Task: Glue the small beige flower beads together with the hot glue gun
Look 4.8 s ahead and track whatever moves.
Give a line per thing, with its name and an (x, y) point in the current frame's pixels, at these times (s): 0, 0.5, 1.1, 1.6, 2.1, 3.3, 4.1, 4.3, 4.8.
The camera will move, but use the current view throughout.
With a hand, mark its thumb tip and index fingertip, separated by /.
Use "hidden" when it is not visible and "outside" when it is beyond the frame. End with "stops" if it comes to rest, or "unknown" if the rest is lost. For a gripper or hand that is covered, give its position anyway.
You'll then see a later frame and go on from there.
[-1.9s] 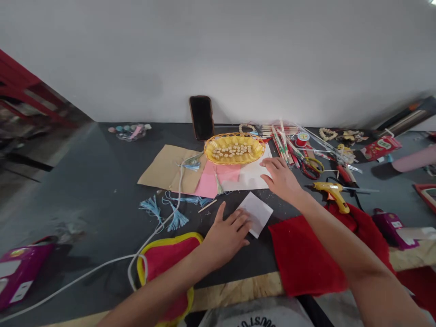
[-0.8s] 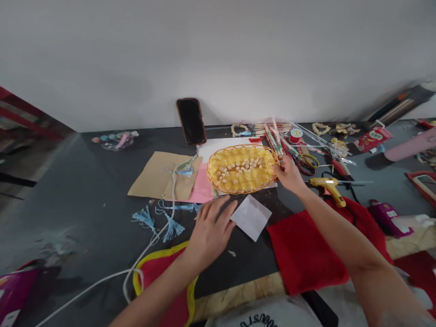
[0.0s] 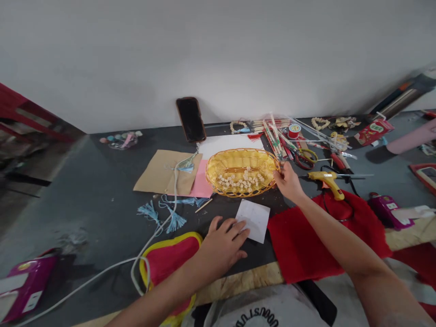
left hand: (246, 255)/(249, 234) (215, 193)/(211, 171) (213, 185)/(204, 169) (214, 180)/(208, 167) (213, 189)/(209, 177) (249, 244)/(252, 231) (251, 249)/(251, 235) stops
right hand: (272, 172)/(275, 167) (268, 174)/(272, 165) (267, 175)/(268, 166) (259, 173)/(255, 175) (247, 178)/(250, 181) (238, 175)/(236, 175) (252, 212)/(252, 212) (249, 213)/(249, 214) (250, 211)/(247, 212)

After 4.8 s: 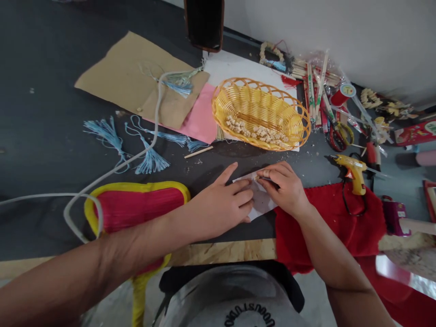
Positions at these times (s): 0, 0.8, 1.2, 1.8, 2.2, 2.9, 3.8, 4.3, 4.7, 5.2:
beige flower bead: hidden hidden hidden hidden hidden hidden (269, 180) (261, 181) (260, 181) (267, 178)
left hand: (248, 218)/(251, 205) (247, 201)/(245, 202) (241, 188)/(249, 183) (243, 188)/(251, 182) (241, 188)/(253, 181) (241, 189)/(253, 182) (246, 201)/(250, 183) (246, 201)/(253, 182) (246, 200)/(252, 182) (245, 200)/(245, 185)
right hand: (260, 179)/(255, 178) (259, 179)/(256, 181) (258, 179)/(255, 180) (267, 177)/(261, 175) (289, 148)/(280, 144) (272, 128)/(271, 130) (274, 183)/(267, 183) (263, 186)/(260, 189) (265, 185)/(260, 188) (264, 182)/(258, 178)

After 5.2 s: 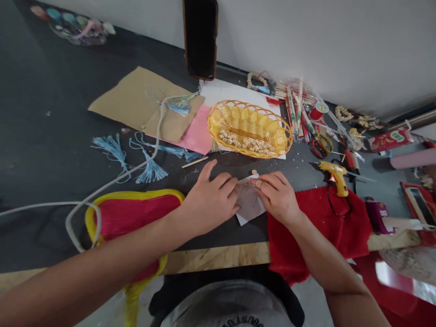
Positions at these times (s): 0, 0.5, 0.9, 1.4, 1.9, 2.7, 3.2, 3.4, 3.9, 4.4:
beige flower bead: (258, 183) (250, 183) (253, 181) (257, 180) (244, 187) (259, 184) (253, 194) stops
left hand: (239, 205)/(239, 191) (242, 213)/(240, 194) (240, 210)/(239, 194) (241, 215)/(240, 200) (241, 211)/(242, 197) (239, 213)/(241, 200) (230, 206)/(234, 199) (230, 190)/(233, 193) (229, 197)/(239, 195) (229, 196)/(239, 193)
right hand: (256, 187)/(250, 184) (250, 185)/(248, 185) (249, 186)/(250, 186) (251, 184)/(251, 184) (244, 189)/(242, 188) (257, 187)/(257, 186) (252, 202)/(251, 197) stops

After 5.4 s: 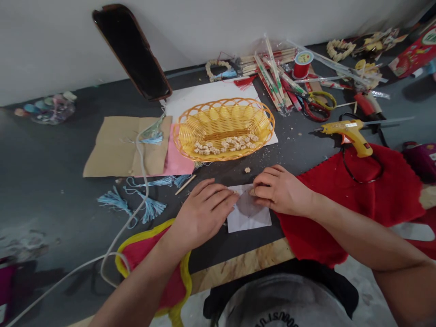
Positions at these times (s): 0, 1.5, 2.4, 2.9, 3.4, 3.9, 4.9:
beige flower bead: (252, 192) (246, 185) (247, 183) (248, 184) (242, 124) hidden hidden
left hand: (230, 207)/(240, 200) (235, 214)/(243, 206) stops
right hand: (253, 201)/(255, 196) (249, 191)/(246, 187) (250, 190)/(246, 184) (249, 189)/(248, 187) (251, 125)/(243, 124) (244, 138)/(247, 140) (241, 126)/(244, 130)

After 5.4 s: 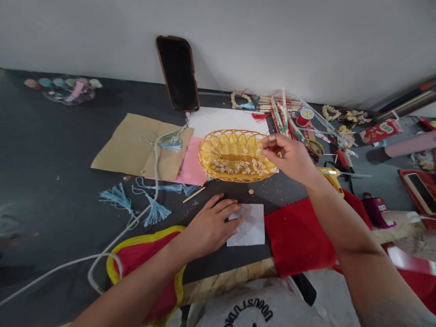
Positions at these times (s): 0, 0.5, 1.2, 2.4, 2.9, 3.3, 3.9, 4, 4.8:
yellow woven basket: (238, 156) (238, 156) (238, 156) (238, 156) (238, 156) (238, 156) (239, 158) (238, 159) (242, 174)
pile of beige flower beads: (238, 167) (238, 167) (238, 167) (238, 167) (238, 167) (238, 167) (238, 169) (239, 168) (244, 194)
beige flower bead: (262, 148) (271, 152) (267, 184) hidden hidden hidden hidden hidden hidden
left hand: (236, 229)/(244, 222) (236, 230)/(242, 224) (233, 228)/(239, 221) (240, 234)/(245, 223) (240, 233)/(247, 223) (240, 234)/(246, 223) (224, 208)/(234, 191) (211, 188)/(208, 163) (190, 186)/(194, 168)
right hand: (264, 151)/(261, 145) (272, 160)/(265, 152) (272, 187)/(266, 182) (245, 163)/(247, 165) (242, 164)/(240, 165) (253, 152)/(247, 153) (275, 151)/(276, 154) (278, 153)/(277, 152) (289, 175)/(287, 170)

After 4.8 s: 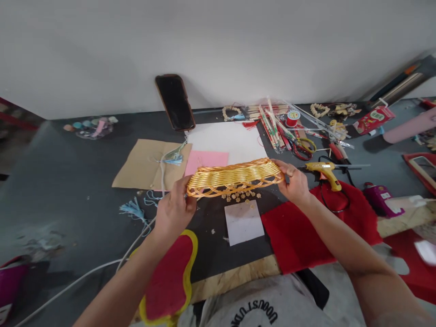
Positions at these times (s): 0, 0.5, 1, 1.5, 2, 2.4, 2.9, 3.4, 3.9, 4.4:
yellow woven basket: (235, 177) (217, 145) stops
pile of beige flower beads: (240, 195) (238, 191) (238, 191) (238, 191) (238, 191) (246, 189) (248, 190) (249, 192) (243, 193) (242, 192)
beige flower bead: hidden hidden hidden hidden hidden hidden (263, 186) (291, 177) hidden hidden
left hand: (190, 192)/(192, 177) (190, 159)/(190, 157) unknown
right hand: (277, 173)/(275, 169) (266, 172)/(261, 169) (260, 192)/(256, 191) (261, 193)/(259, 189) (261, 192)/(256, 184) (259, 187)/(258, 188) (265, 188)/(265, 187) (287, 178)/(286, 175) (256, 190)/(253, 185) (247, 179)/(246, 181)

